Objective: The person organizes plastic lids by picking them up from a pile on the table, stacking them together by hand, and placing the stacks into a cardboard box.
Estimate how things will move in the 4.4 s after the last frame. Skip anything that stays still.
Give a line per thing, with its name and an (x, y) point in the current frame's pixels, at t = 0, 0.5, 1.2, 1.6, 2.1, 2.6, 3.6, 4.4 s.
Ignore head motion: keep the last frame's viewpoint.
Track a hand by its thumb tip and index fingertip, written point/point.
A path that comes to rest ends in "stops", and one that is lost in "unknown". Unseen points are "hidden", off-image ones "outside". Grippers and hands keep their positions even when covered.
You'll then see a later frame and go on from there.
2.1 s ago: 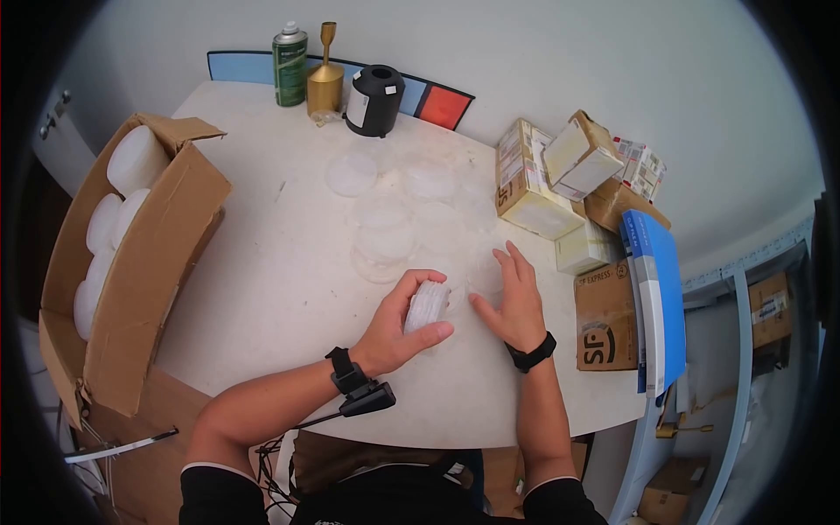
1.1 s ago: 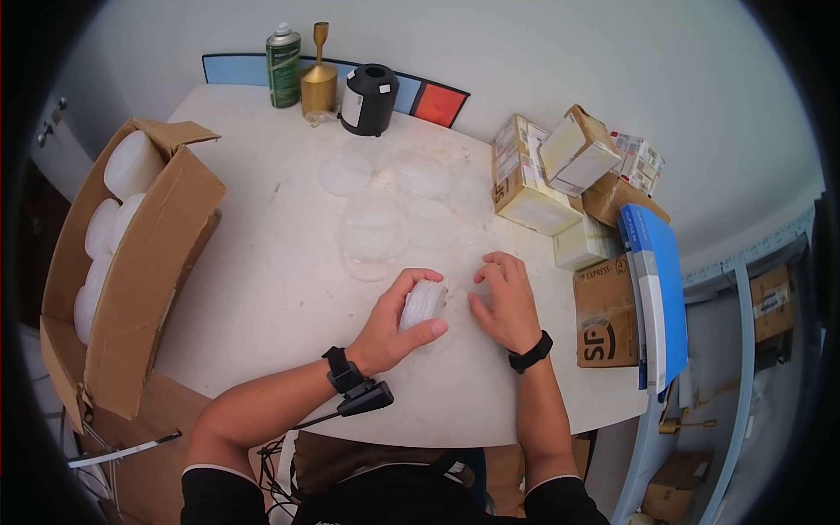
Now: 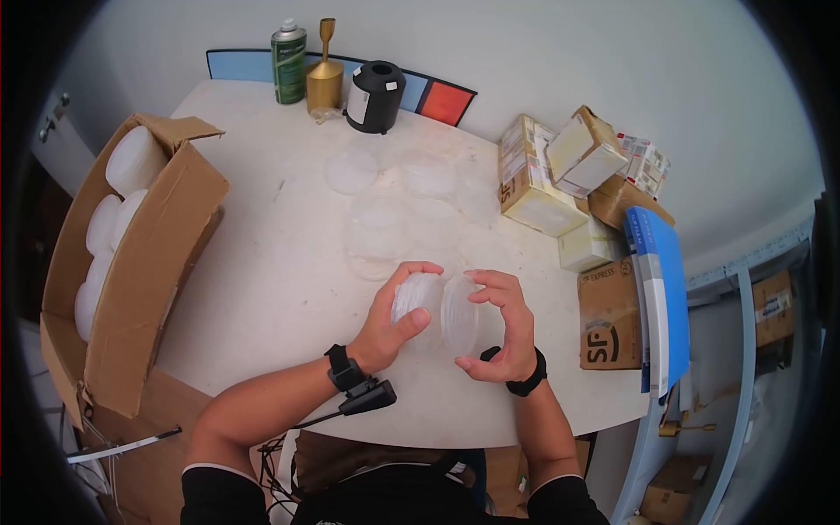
thick stack of translucent plastic lids: (417, 302) (419, 310) (425, 313) (420, 316) (417, 314) (417, 322) (426, 328) (557, 291)
translucent round plastic lid: (459, 316) (439, 316) hidden hidden hidden hidden hidden hidden
translucent round plastic lid: hidden hidden (499, 267) (494, 265) (501, 314) (441, 324) hidden hidden
left hand: (429, 316)/(437, 271) (425, 318)/(441, 272) (437, 324)/(445, 277) (436, 323)/(445, 277) (411, 287)/(446, 277) (407, 289)/(452, 287) (427, 312)/(453, 273) (426, 294)/(438, 280)
right hand: (458, 353)/(474, 298) (437, 352)/(453, 300) (495, 275)/(512, 242) (478, 280)/(500, 247) (505, 310)/(520, 308) (472, 336)/(473, 337) (408, 363)/(448, 302) (539, 303)/(574, 282)

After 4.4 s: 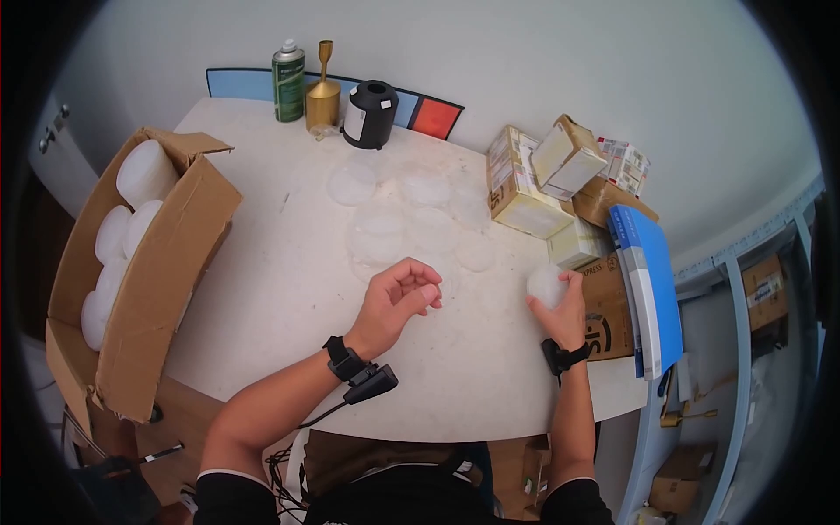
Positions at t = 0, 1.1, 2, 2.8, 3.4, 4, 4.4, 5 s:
thin stack of translucent plastic lids: (379, 238) (371, 239) (395, 232) (363, 244) (364, 246) (364, 245) (368, 249) (390, 261)
translucent round plastic lid: hidden hidden hidden hidden (431, 241) (431, 245) (447, 251) (408, 264)
left hand: (429, 290)/(438, 278) (367, 240)/(363, 224) (385, 244)/(383, 225) (332, 208)/(388, 211) (333, 206)/(389, 213) (336, 207)/(387, 213) (338, 207)/(395, 218) (364, 231)/(409, 231)
right hand: (531, 299)/(563, 278) (478, 284)/(494, 249) (417, 247)/(422, 232) (418, 243)/(454, 217) (469, 253)/(475, 251) (428, 258)/(434, 244) (465, 278)/(462, 277) (425, 306)/(428, 303)

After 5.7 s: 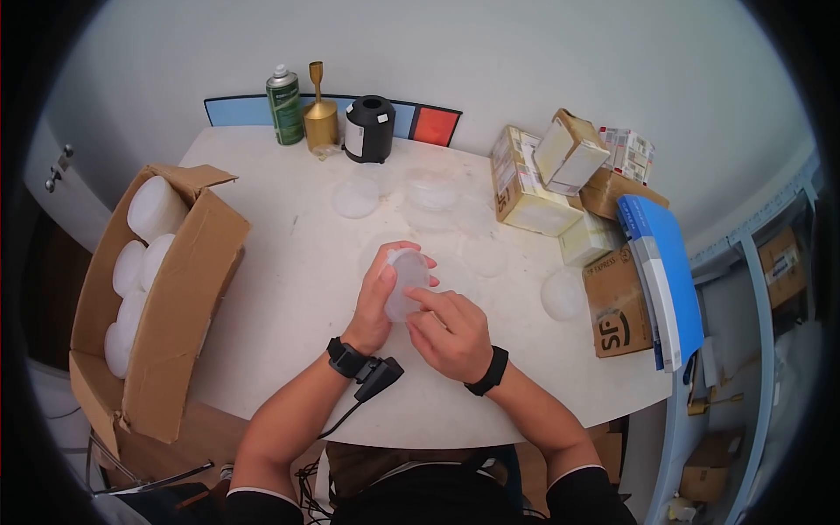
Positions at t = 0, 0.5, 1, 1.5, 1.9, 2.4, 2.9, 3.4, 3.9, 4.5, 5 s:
thin stack of translucent plastic lids: (407, 285) (374, 265) (382, 269) (411, 294) (420, 296) (419, 297) (430, 302) (471, 285) (576, 282) (568, 288) hidden
translucent round plastic lid: hidden (472, 262) (449, 272) (428, 301) hidden hidden hidden hidden hidden hidden hidden
left hand: (379, 259)/(419, 249) (349, 235)/(386, 232) (360, 239)/(397, 236) (384, 264)/(432, 259) (396, 277)/(435, 265) (416, 283)/(430, 265) (417, 280)/(426, 244) (411, 275)/(427, 252) (397, 272)/(382, 234) (400, 282)/(380, 244) (400, 286)/(385, 249)
right hand: (418, 324)/(420, 318) (487, 268)/(493, 250) (458, 284)/(470, 250) (455, 293)/(451, 275) (445, 289)/(445, 275) (427, 320)/(451, 279) (415, 333)/(437, 283) (449, 315)/(478, 272) (567, 297)/(591, 276) (559, 309)/(581, 285) (537, 291)/(562, 263)

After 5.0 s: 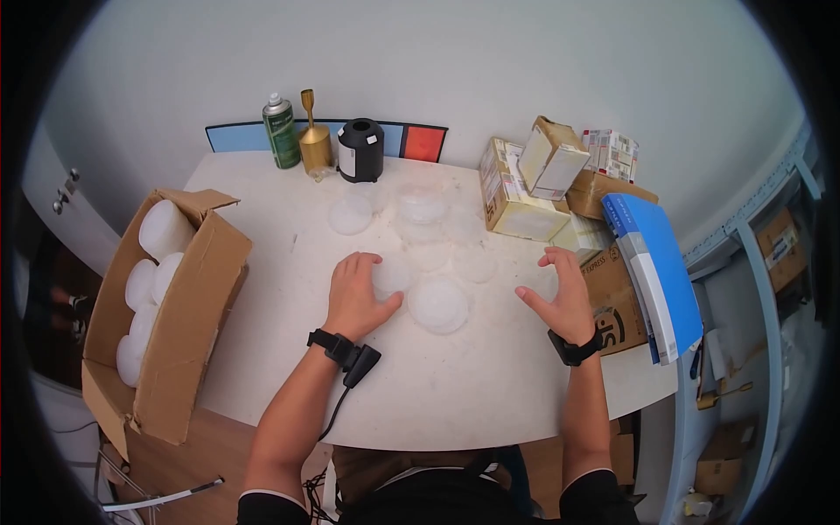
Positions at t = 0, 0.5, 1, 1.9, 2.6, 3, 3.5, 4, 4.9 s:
translucent round plastic lid: hidden (413, 269) (472, 264) (571, 286) (562, 289) (557, 292) hidden hidden hidden
left hand: (394, 295)/(378, 261) (406, 303)/(396, 253) (405, 301)/(392, 247) (406, 303)/(389, 254) stops
right hand: (522, 293)/(546, 264) (436, 258)/(446, 240) (494, 268)/(496, 246) (598, 303)/(587, 289) (585, 307)/(578, 295) (570, 312)/(574, 294) (566, 316)/(571, 298) (555, 298)/(581, 272) (442, 320)/(463, 277)

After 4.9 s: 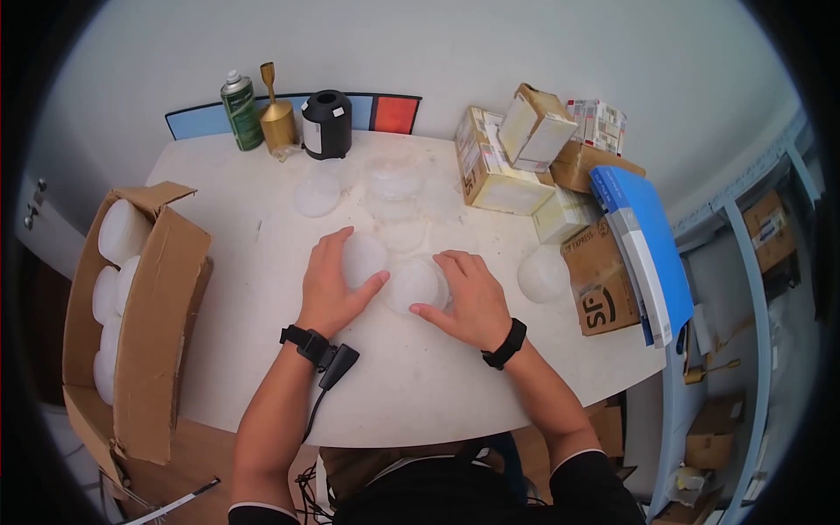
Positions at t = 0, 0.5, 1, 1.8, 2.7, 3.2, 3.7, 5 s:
translucent round plastic lid: hidden (409, 284) (402, 285) (397, 295) (435, 256) (423, 271) (432, 279) (430, 284)
left hand: (378, 277)/(352, 231) (377, 280)/(365, 240) (392, 295)/(389, 261) (408, 311)/(394, 263) (395, 295)/(398, 259) (385, 276)/(393, 287) (392, 280)/(399, 289) (405, 293)/(403, 295)
right hand: (422, 307)/(443, 258) (416, 312)/(426, 265) (419, 314)/(424, 279) (423, 308)/(425, 260) (460, 263)/(467, 247) (428, 302)/(453, 233) (425, 313)/(440, 253) (424, 309)/(440, 264)

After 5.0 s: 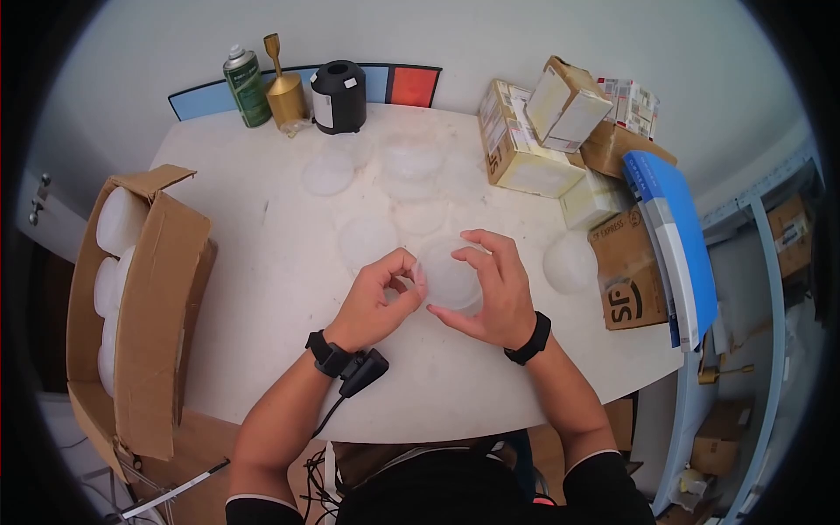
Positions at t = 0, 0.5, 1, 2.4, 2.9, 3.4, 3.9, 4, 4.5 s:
translucent round plastic lid: (450, 273) (603, 249) (575, 259) hidden hidden hidden hidden hidden hidden
small stack of translucent plastic lids: (444, 274) (444, 274) (444, 274) (444, 274) (444, 274) (433, 290) (435, 302) (438, 284) (437, 300)
left hand: (422, 283)/(421, 284) (389, 249)/(389, 265) (369, 249)/(357, 225) (379, 255)/(358, 222) (380, 253)/(359, 220) (380, 259)/(377, 251) (438, 301)/(452, 283) (435, 296)/(446, 275) (436, 294)/(454, 288)
right hand: (442, 300)/(463, 252) (586, 250)/(614, 245) (563, 261)/(597, 257) (551, 264)/(556, 264) (449, 287)/(485, 241) (450, 302)/(460, 290) (451, 294)/(450, 271) (455, 283)/(456, 262) (455, 290)/(450, 264)

